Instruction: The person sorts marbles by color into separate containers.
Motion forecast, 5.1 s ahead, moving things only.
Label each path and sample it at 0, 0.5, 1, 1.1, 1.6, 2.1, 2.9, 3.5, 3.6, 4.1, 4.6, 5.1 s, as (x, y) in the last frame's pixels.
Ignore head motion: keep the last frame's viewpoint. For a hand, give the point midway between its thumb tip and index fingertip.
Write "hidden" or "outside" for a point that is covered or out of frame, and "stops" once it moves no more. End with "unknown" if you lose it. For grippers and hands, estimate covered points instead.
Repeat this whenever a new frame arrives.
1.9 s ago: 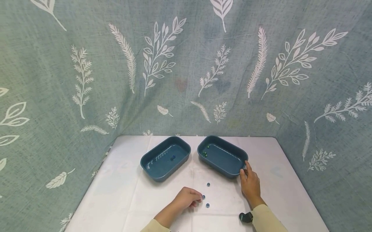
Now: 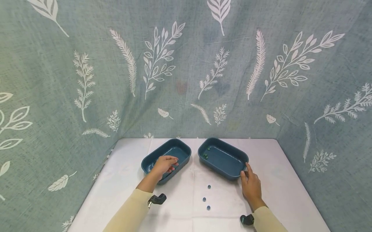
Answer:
left hand: (171, 159) (169, 158) (167, 158) (166, 158) (164, 161) (165, 161) (164, 160) (166, 155) (168, 155) (176, 159) (181, 169) (183, 179)

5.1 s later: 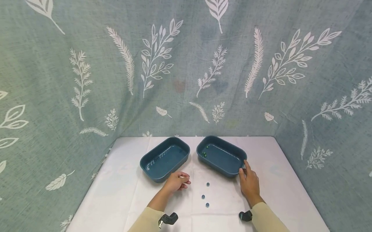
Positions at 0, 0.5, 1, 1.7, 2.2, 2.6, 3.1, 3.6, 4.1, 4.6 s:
blue glass marble: (203, 197) (203, 197) (203, 197) (203, 198) (204, 198) (202, 196) (193, 183) (183, 169) (175, 161) (169, 158)
left hand: (182, 177) (190, 187) (196, 193) (197, 196) (197, 195) (195, 192) (187, 179) (177, 166) (169, 158) (164, 155)

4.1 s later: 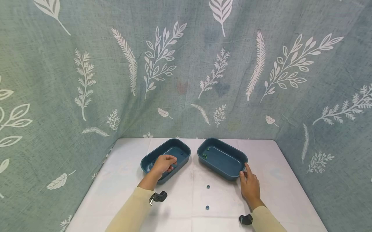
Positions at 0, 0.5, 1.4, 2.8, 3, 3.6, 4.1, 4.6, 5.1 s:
left hand: (170, 159) (165, 156) (162, 157) (168, 155) (172, 157) (182, 175) (192, 188) (200, 199) (203, 203)

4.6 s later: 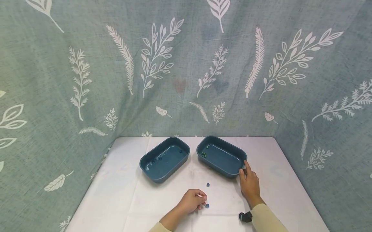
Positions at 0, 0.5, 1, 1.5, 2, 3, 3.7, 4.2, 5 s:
blue glass marble: (207, 206) (208, 206) (209, 207) (206, 202) (198, 188) (182, 165) (177, 158) (175, 157) hidden
left hand: (200, 197) (203, 201) (203, 205) (200, 197) (192, 183) (177, 161) (170, 154) (168, 154) (166, 156)

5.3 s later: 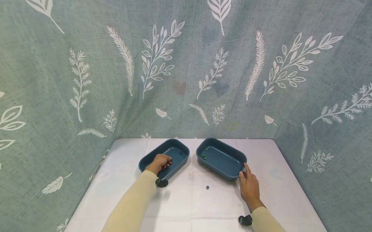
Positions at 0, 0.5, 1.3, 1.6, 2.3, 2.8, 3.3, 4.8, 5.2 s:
left hand: (165, 159) (164, 159) (173, 154) (179, 159) (190, 172) (196, 180) (199, 183) (201, 186) (198, 185)

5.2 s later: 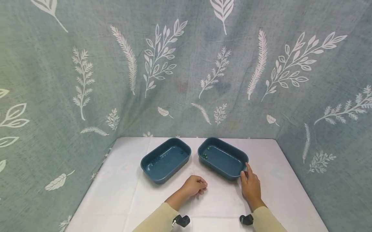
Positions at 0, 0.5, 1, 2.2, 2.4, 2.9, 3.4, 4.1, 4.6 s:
blue glass marble: (206, 188) (201, 186) (192, 176) (176, 159) (175, 159) (173, 159) hidden hidden hidden
left hand: (199, 184) (195, 182) (186, 173) (170, 156) (169, 155) (168, 157) stops

